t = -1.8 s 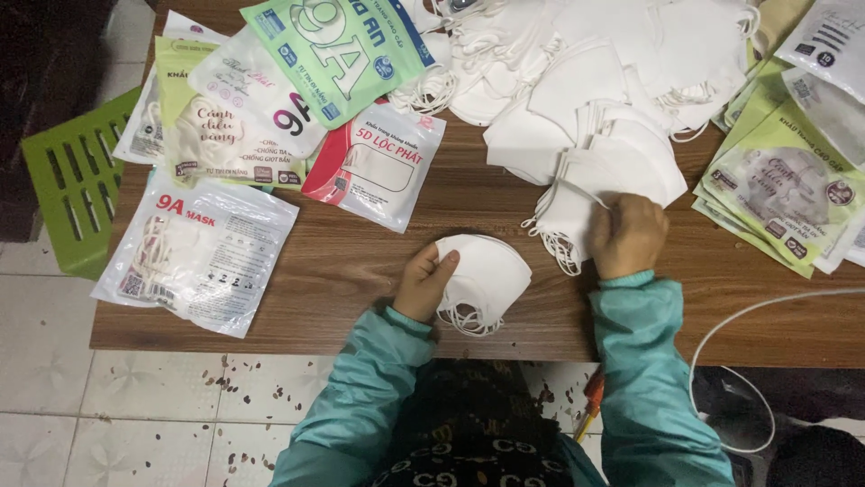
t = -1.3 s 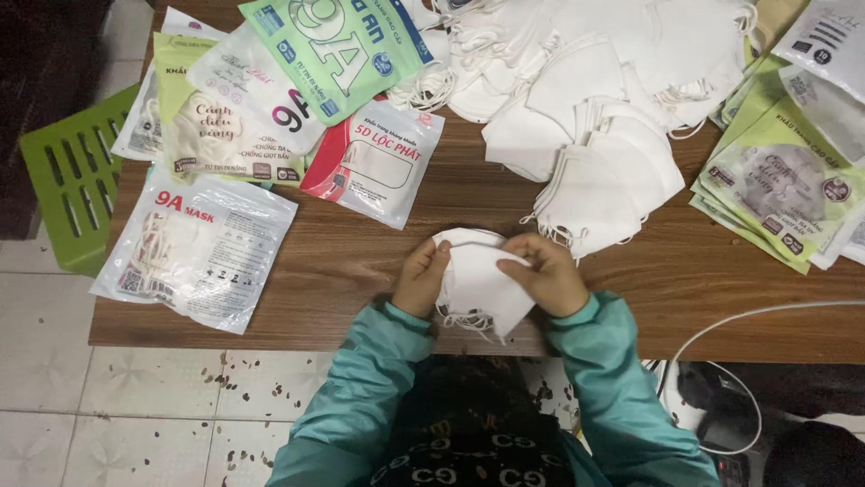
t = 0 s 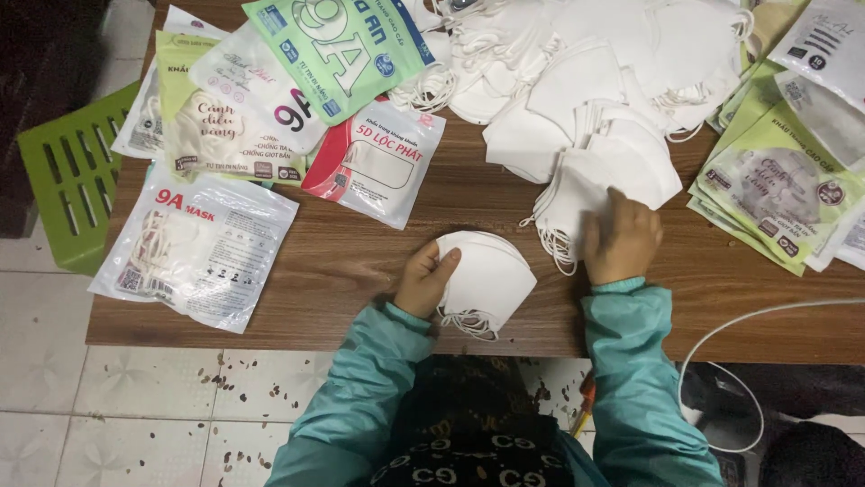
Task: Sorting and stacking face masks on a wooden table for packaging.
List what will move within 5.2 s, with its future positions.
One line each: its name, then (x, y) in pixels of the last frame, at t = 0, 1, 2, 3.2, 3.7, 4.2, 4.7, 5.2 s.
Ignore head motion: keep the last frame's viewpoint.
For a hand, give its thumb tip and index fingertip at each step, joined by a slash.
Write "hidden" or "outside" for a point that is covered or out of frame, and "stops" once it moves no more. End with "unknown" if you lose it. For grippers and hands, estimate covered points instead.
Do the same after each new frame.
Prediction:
white folded face mask: (578, 198) (481, 280) (474, 273) (488, 281) (488, 281) hidden hidden hidden
white folded face mask: hidden (577, 197) (577, 197) (576, 193) (563, 225) (485, 288) (509, 286) (485, 287)
left hand: (457, 251)/(462, 240) (440, 238)/(457, 234) (451, 245)/(458, 239) (463, 258)/(471, 245) (463, 256)/(470, 246) (461, 251)/(469, 249) (445, 246)/(459, 264) (444, 251)/(455, 265)
right hand: (588, 215)/(610, 189) (492, 259)/(496, 238) (502, 249)/(507, 249) (581, 220)/(613, 185) (606, 217)/(611, 210) (501, 265)/(506, 252) (530, 251)/(539, 243) (501, 256)/(507, 251)

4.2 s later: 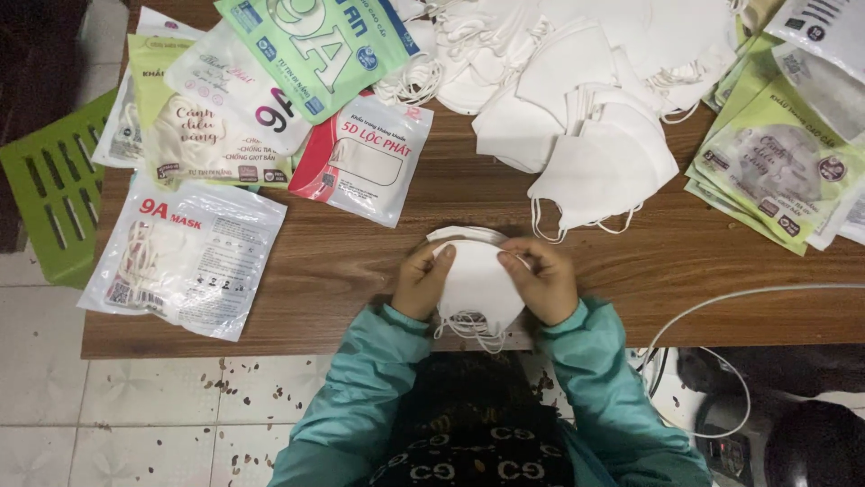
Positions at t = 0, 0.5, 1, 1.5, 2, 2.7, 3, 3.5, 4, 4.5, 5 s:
white folded face mask: (480, 283) (504, 280) (480, 282) (482, 280) (482, 280) hidden hidden hidden hidden hidden hidden
white folded face mask: (581, 183) (581, 183) (581, 183) (580, 184) (581, 184) (491, 267) (477, 278) (481, 282) (474, 278) stops
white folded face mask: hidden hidden hidden hidden hidden (488, 237) (487, 234) (490, 242) (524, 229) stops
left hand: (454, 247)/(462, 244) (437, 242)/(452, 259) (438, 247)/(449, 261) (444, 245)/(458, 238) (444, 245)/(459, 239) (437, 242)/(455, 244) (451, 247)/(456, 247) (450, 248)/(457, 240) (445, 245)/(454, 241) stops
right hand: (496, 258)/(500, 246) (524, 244)/(533, 235) (495, 249)/(501, 244) (590, 191)/(630, 151) (591, 193)/(641, 140) (506, 247)/(510, 232) (482, 258)/(484, 243) (504, 236)/(516, 216) (551, 216)/(557, 212) (532, 242)/(546, 237) (539, 245)/(552, 239)

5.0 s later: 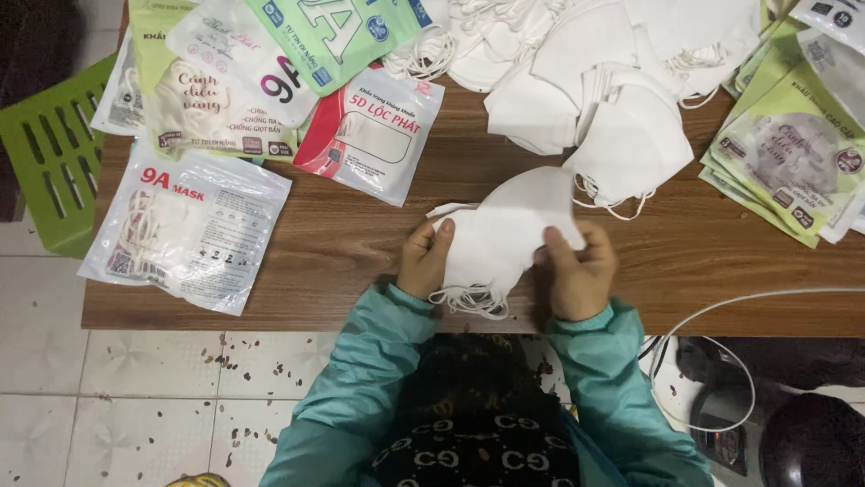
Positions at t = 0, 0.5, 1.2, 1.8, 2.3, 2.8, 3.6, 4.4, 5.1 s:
white folded face mask: (532, 214) (485, 245) (491, 255) (491, 255) (491, 255) hidden hidden hidden hidden
white folded face mask: (631, 149) (631, 149) (631, 149) (615, 153) (601, 174) (496, 263) (494, 264) (494, 264) hidden
white folded face mask: hidden hidden hidden hidden hidden (638, 137) (638, 137) (632, 147) (495, 249)
left hand: (449, 221)/(458, 217) (430, 214)/(455, 221) (454, 228)/(456, 213) (465, 241)/(467, 222) (465, 246)/(471, 234) (455, 235)/(459, 233) (464, 236)/(462, 242) (463, 236)/(465, 230) (450, 226)/(462, 227)
right hand: (550, 227)/(564, 222) (485, 279)/(477, 266) (526, 226)/(538, 215) (611, 178)/(656, 135) (635, 167)/(640, 164) (517, 236)/(516, 222) (630, 159)/(682, 133) (667, 147)/(672, 146) (529, 235)/(531, 230)

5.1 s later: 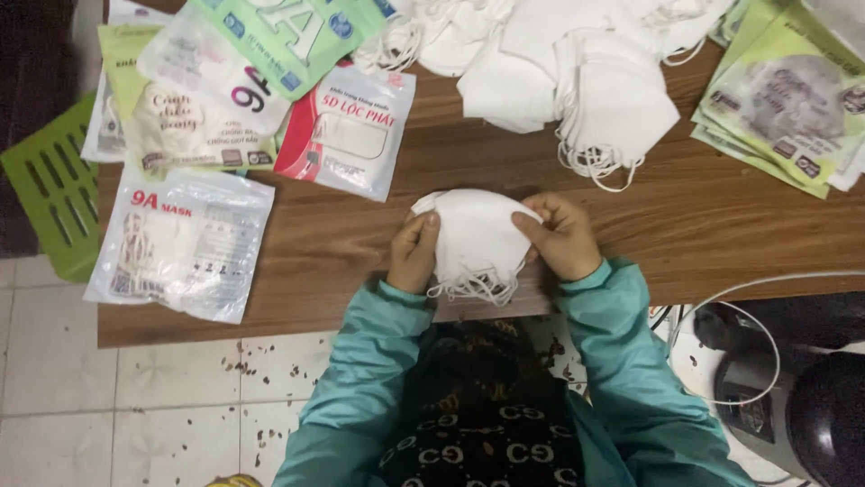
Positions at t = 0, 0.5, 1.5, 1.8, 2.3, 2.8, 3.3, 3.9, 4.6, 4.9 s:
white folded face mask: (624, 115) (624, 115) (614, 110) (566, 157) (481, 243) stops
white folded face mask: hidden hidden hidden hidden (618, 107) (616, 105) (596, 116) (575, 140) stops
right hand: (516, 216)/(519, 210) (507, 220)/(512, 212) (613, 119)/(640, 93) (607, 135)/(616, 130) (487, 214)/(490, 199) (617, 119)/(678, 73) (631, 114)/(648, 105) (609, 136)/(619, 120) (598, 136)/(602, 134) (618, 130)/(624, 124)

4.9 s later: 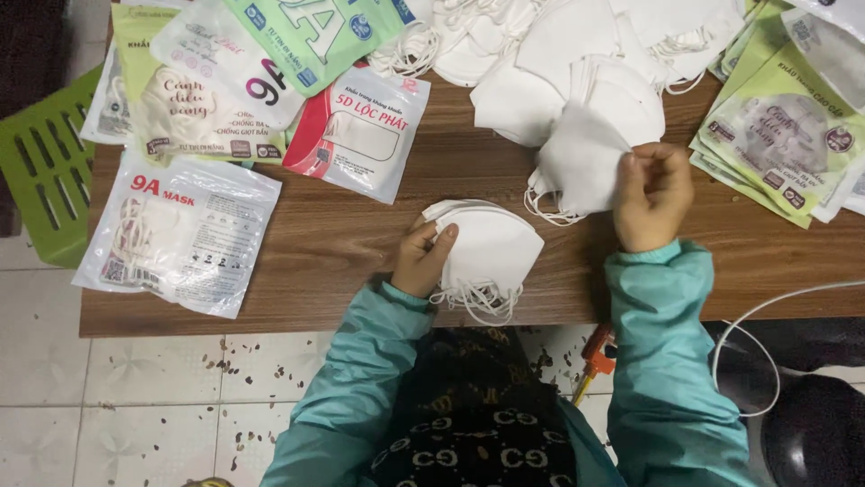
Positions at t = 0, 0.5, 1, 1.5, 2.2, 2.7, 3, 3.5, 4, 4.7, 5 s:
white folded face mask: (585, 164) (487, 255) (490, 250) (490, 250) hidden hidden hidden hidden hidden hidden hidden
white folded face mask: hidden (578, 167) (574, 161) (575, 175) (488, 252) (488, 252) (488, 252) hidden hidden hidden hidden
white folded face mask: hidden hidden hidden hidden (572, 161) (569, 166) (556, 186) (484, 256) (489, 253) hidden hidden
white folded face mask: hidden hidden hidden hidden hidden hidden hidden (581, 164) (583, 156) (488, 253) (481, 256)
left hand: (453, 227)/(458, 216) (445, 228)/(453, 225) (455, 233)/(464, 218) (463, 238)/(465, 225) (454, 229)/(460, 221) (456, 231)/(461, 219) (452, 227)/(459, 220) (453, 229)/(460, 222) (457, 229)/(460, 220) (439, 228)/(457, 234) (457, 231)/(461, 225)
right hand: (630, 157)/(637, 151) (514, 226)/(517, 217) (572, 182)/(619, 136) (614, 175)/(619, 169) (552, 192)/(562, 182) (581, 176)/(607, 150) (590, 174)/(598, 167) (501, 236)/(506, 224) (572, 184)/(622, 138) (511, 235)/(513, 224) (502, 237)/(505, 224)

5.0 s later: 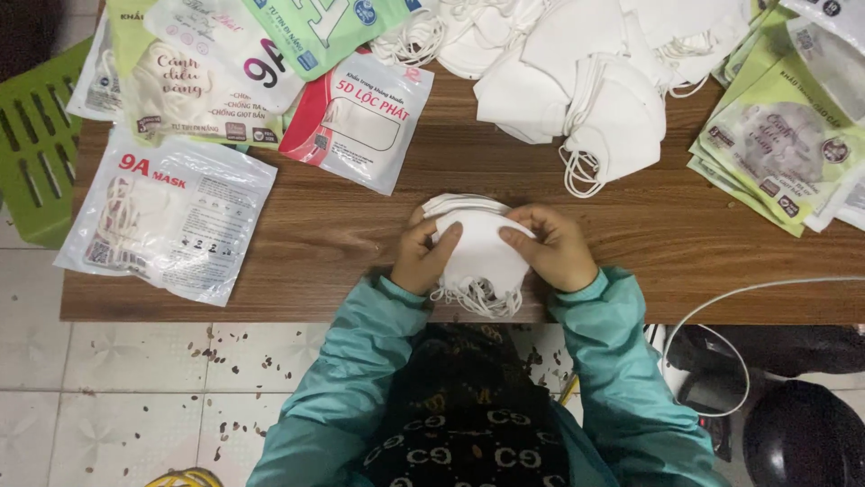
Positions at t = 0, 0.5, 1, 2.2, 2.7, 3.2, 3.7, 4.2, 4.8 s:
stack of white face masks: (480, 248) (480, 248) (480, 248) (480, 248) (480, 248) (477, 238) (551, 166) (542, 170) (542, 170)
white folded face mask: (481, 252) (486, 249) (486, 249) hidden hidden (482, 241) (562, 165) (553, 167) (486, 243)
white folded face mask: (615, 133) (612, 126) (601, 135) (502, 241) (476, 273) (354, 239) (460, 246) (461, 241) (440, 242)
left hand: (458, 226)/(462, 220) (456, 230)/(456, 216) (453, 228)/(463, 215) (434, 226)/(448, 214) (440, 250)/(455, 227) (316, 215)/(342, 204) (422, 218)/(434, 212) stops
right hand: (502, 234)/(506, 220) (602, 154)/(657, 116) (635, 142)/(640, 138) (575, 204)/(576, 198) (514, 234)/(515, 226) (455, 280)/(454, 254) (528, 203)/(535, 177) (547, 175)/(579, 137) (503, 218)/(512, 209)

